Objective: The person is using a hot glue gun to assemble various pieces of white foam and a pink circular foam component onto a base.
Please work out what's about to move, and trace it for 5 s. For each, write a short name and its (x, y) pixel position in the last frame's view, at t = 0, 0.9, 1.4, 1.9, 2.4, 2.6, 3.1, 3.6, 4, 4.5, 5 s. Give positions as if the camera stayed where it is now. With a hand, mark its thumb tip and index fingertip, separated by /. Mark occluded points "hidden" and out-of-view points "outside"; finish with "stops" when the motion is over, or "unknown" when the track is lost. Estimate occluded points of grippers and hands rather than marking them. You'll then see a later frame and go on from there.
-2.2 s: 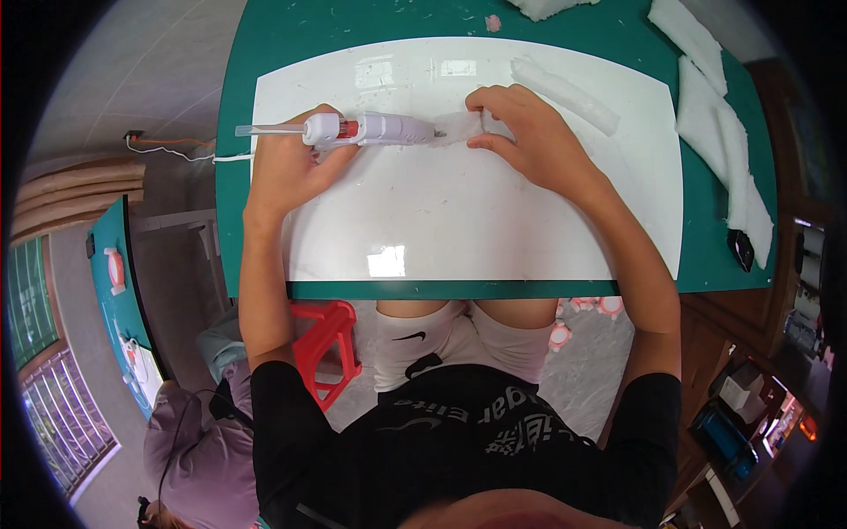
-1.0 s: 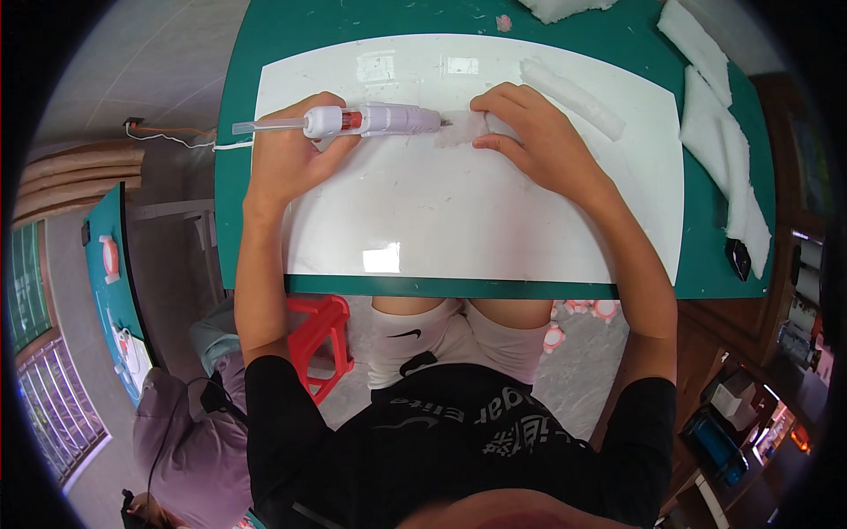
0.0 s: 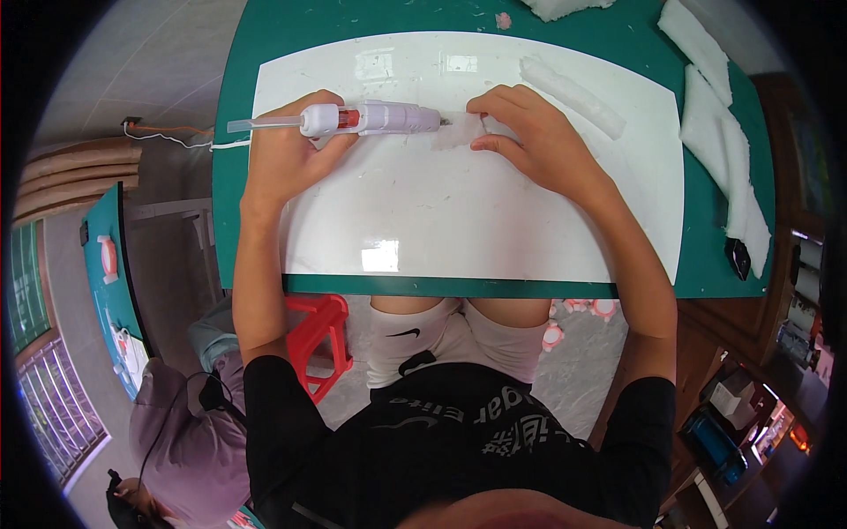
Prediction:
small white foam piece: (458, 130) (457, 128) (457, 127) (458, 126) (460, 125) (460, 125) (462, 122) (463, 121) (465, 120) (467, 117) (471, 108)
right hand: (477, 142)/(474, 112) (475, 144)/(476, 109) (473, 143)/(479, 111) (474, 141)/(481, 112) (475, 140)/(482, 112) (474, 138)/(486, 114) (477, 137)/(485, 110) (480, 137)/(483, 107) (481, 135)/(484, 105) (483, 129)/(485, 100) (491, 120)/(488, 90)

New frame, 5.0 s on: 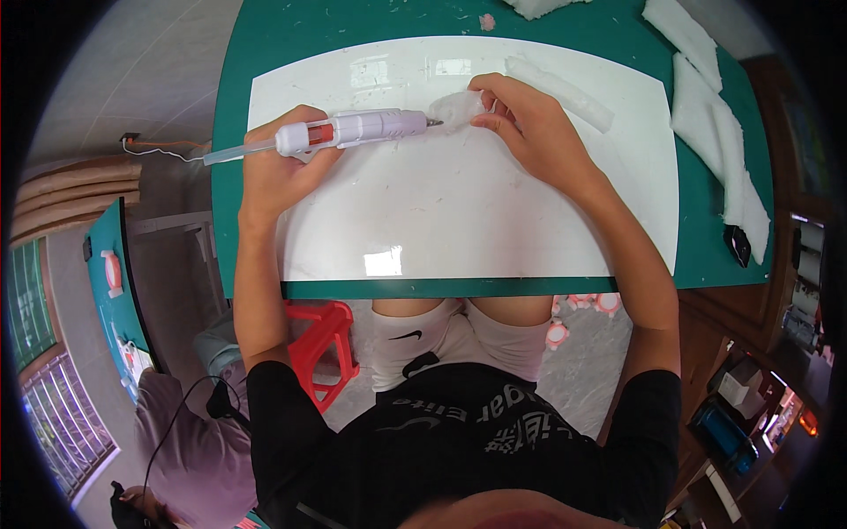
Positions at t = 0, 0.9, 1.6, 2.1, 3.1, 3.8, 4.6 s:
white hot glue gun: (343, 131) (326, 123) (329, 121) (314, 114) (318, 119) (341, 125) (348, 129)
small white foam piece: (458, 110) (493, 91) (484, 111) (484, 132) (468, 112) (459, 126) (458, 132)
left hand: (340, 139)/(328, 126) (341, 136)/(327, 122) (341, 136)/(326, 121) (327, 124)/(314, 115) (331, 126)/(318, 115) (346, 133)/(336, 121) (351, 139)/(339, 124)
right hand: (478, 120)/(473, 91) (505, 103)/(479, 81) (497, 117)/(474, 93) (504, 147)/(465, 104) (485, 132)/(494, 99) (470, 149)/(485, 115) (471, 154)/(476, 121)

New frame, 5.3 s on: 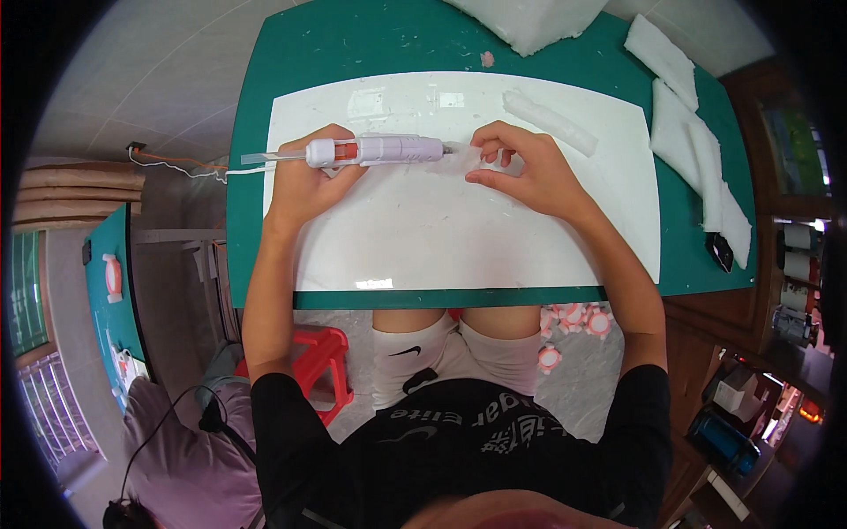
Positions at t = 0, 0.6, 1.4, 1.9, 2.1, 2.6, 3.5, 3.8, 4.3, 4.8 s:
white hot glue gun: (365, 149) (345, 119) (349, 126) (349, 140) stops
small white foam piece: (461, 159) (470, 130) (476, 132) (479, 140) (476, 141) (500, 148) (507, 139) (511, 134) (502, 135) (489, 136)
pink foam ring with white center and tabs: (112, 278) (112, 278) (112, 278) (112, 278) (112, 278) (112, 278) (110, 285) (117, 279) (99, 238) (131, 196)
left hand: (367, 161)/(358, 148) (354, 133)/(340, 122) (331, 149)/(339, 111) (330, 162)/(334, 117) (323, 163)/(325, 117) (149, 227)/(145, 222) (120, 276)/(117, 272) (123, 271)/(121, 269) (116, 249)/(110, 237) (170, 256)/(160, 221)
right hand: (471, 180)/(475, 148) (489, 150)/(496, 120) (495, 147)/(497, 121) (499, 147)/(489, 111) (493, 158)/(480, 127) (516, 160)/(504, 133) (527, 157)/(517, 129) (532, 151)/(523, 122) (522, 151)/(511, 122) (506, 151)/(499, 120)

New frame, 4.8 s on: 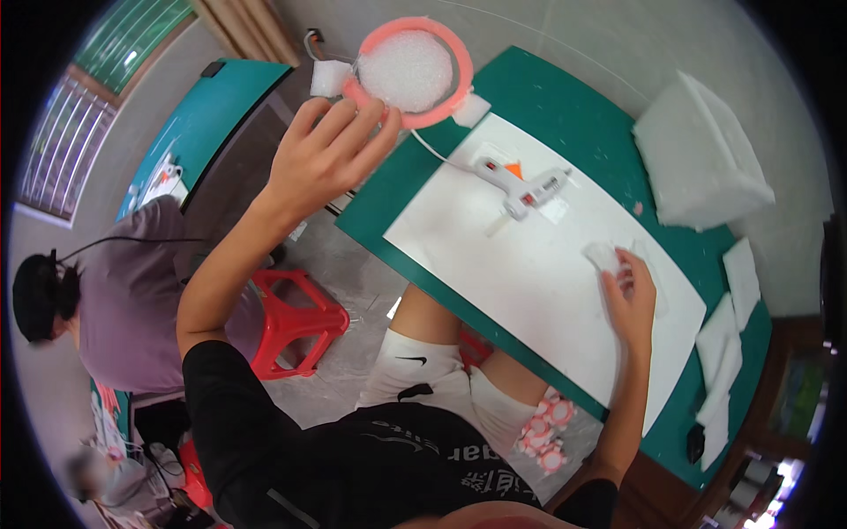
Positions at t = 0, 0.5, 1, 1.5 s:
pink foam ring with white center and tabs: (408, 71) (567, 234) (602, 279) (597, 279)
left hand: (359, 137)/(389, 109) (490, 253)/(521, 246) (516, 287)/(544, 287) (534, 294)/(532, 267)
right hand: (606, 276)/(616, 252) (620, 275)/(623, 244) (595, 277)/(607, 235) (596, 278)/(611, 232)

